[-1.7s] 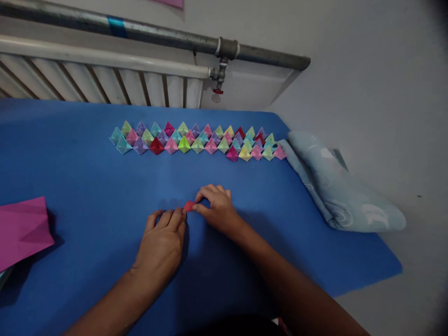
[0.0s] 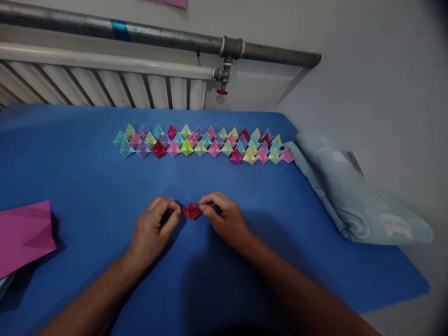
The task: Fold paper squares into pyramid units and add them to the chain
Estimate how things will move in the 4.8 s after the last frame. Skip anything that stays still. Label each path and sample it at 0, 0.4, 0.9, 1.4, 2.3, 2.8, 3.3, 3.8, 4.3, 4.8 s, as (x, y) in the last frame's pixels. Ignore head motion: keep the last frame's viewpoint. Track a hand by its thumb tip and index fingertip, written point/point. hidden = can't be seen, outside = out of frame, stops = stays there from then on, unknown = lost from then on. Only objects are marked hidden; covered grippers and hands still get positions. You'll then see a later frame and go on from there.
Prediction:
red origami pyramid unit: (192, 212) (186, 212) (179, 214) (188, 228) (187, 232) (187, 231) (182, 226) (180, 227) (183, 222) (189, 207)
left hand: (180, 210)/(181, 212) (185, 214)/(184, 210) (173, 208)/(178, 202) (182, 218)/(190, 214) (183, 221)/(190, 212) (182, 220)/(188, 212) (178, 216)/(184, 208) stops
right hand: (202, 205)/(197, 209) (197, 213)/(190, 216) (197, 223)/(193, 229) (192, 222)/(189, 218) (192, 222)/(195, 229) (190, 222)/(190, 227) (189, 232)/(185, 235) (193, 236)/(186, 240) (194, 232)/(186, 237) (195, 218)/(195, 216)

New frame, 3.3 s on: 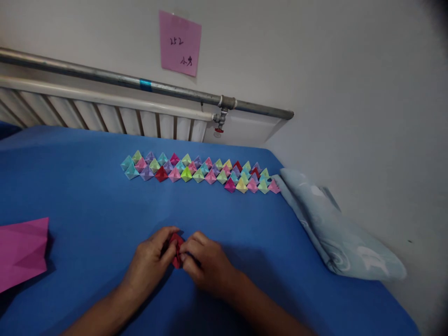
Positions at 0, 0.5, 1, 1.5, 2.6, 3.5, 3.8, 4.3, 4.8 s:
red origami pyramid unit: (176, 251) (175, 252) (178, 247) (185, 231) (183, 236) (182, 243) (183, 243) (187, 246) (185, 249)
left hand: (174, 240)/(180, 232) (175, 239)/(180, 231) (176, 239)/(178, 229) (174, 238)/(180, 231) (177, 243)/(177, 243) (183, 247)/(178, 250) (181, 247)/(176, 252) (181, 249)/(179, 253) (177, 234)/(171, 234)
right hand: (183, 257)/(179, 260) (186, 262)/(179, 266) (188, 258)/(180, 263) (190, 242)/(190, 240) (188, 247)/(183, 250) (190, 254)/(185, 258) (192, 256)/(184, 256) (213, 246)/(208, 247) (218, 246)/(215, 248)

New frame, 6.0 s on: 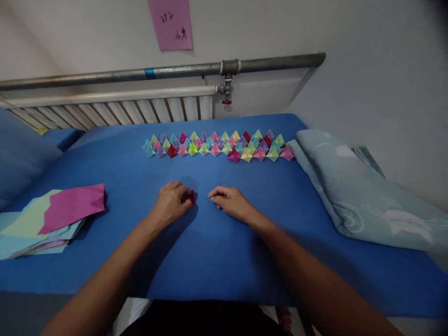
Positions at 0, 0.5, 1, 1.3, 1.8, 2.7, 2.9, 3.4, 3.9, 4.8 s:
left hand: (189, 197)/(190, 196) (191, 194)/(189, 200) (192, 194)/(190, 199) (187, 193)/(187, 195) (176, 197)/(179, 196) (186, 198)/(188, 199) (191, 200)/(191, 200) (192, 197)/(194, 197) (191, 197)/(192, 195) (183, 201)/(184, 196)
right hand: (212, 198)/(208, 199) (212, 200)/(207, 201) (212, 201)/(207, 202) (213, 201)/(207, 202) (211, 199)/(208, 201) (198, 191)/(198, 192) (197, 193)/(195, 191) (198, 194)/(193, 194) (201, 193)/(193, 189) (191, 198)/(189, 201)

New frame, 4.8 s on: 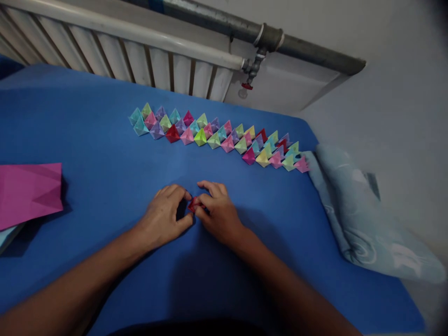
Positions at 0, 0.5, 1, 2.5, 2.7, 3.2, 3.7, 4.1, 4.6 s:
red origami pyramid unit: (194, 204) (198, 205) (198, 205) (229, 155) (222, 151) stops
left hand: (190, 209)/(190, 201) (187, 210)/(192, 197) (191, 206)/(190, 199) (194, 200)/(193, 194) stops
right hand: (198, 204)/(195, 207) (208, 202)/(201, 197) (212, 203)/(204, 205) (238, 160)/(233, 160) (230, 157)/(225, 157) (226, 154)/(222, 152) (224, 163)/(219, 163) (218, 163)/(214, 162) (218, 163)/(214, 162)

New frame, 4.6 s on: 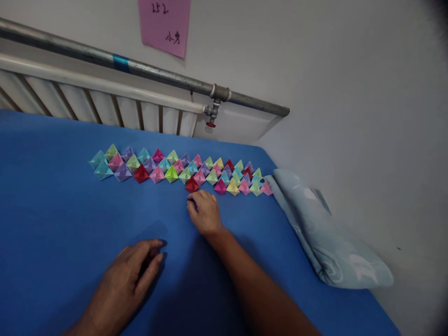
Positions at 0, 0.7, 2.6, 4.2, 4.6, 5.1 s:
light green paper square: hidden hidden outside hidden (167, 286) (172, 251)
left hand: (164, 256)/(164, 244) (159, 243)/(164, 246) unknown
right hand: (190, 200)/(186, 199) (195, 203)/(189, 204) (183, 235)/(178, 236) (187, 239)/(182, 242) (230, 243)/(202, 243) (194, 243)/(194, 235)

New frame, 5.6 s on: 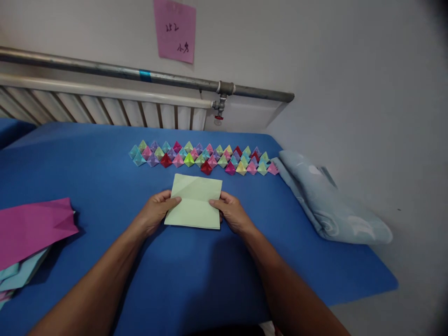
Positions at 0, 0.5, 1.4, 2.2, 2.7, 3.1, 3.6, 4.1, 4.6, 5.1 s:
light green paper square: (195, 202) (191, 203) (206, 191) (212, 191) (199, 208) (192, 212) (188, 218) (193, 198) (186, 194) (188, 194)
light green paper square: hidden hidden (177, 199) (101, 218) (16, 239) stops
left hand: (186, 199)/(183, 197) (183, 195)/(171, 201) (169, 186)/(163, 193) unknown
right hand: (209, 201)/(208, 199) (209, 197)/(213, 201) (223, 187)/(226, 197) (227, 194)/(227, 193) (216, 203)/(216, 199) (212, 204)/(206, 201) (206, 208)/(207, 208) (206, 211)/(206, 205) (217, 195)/(213, 195) (207, 204)/(208, 194)

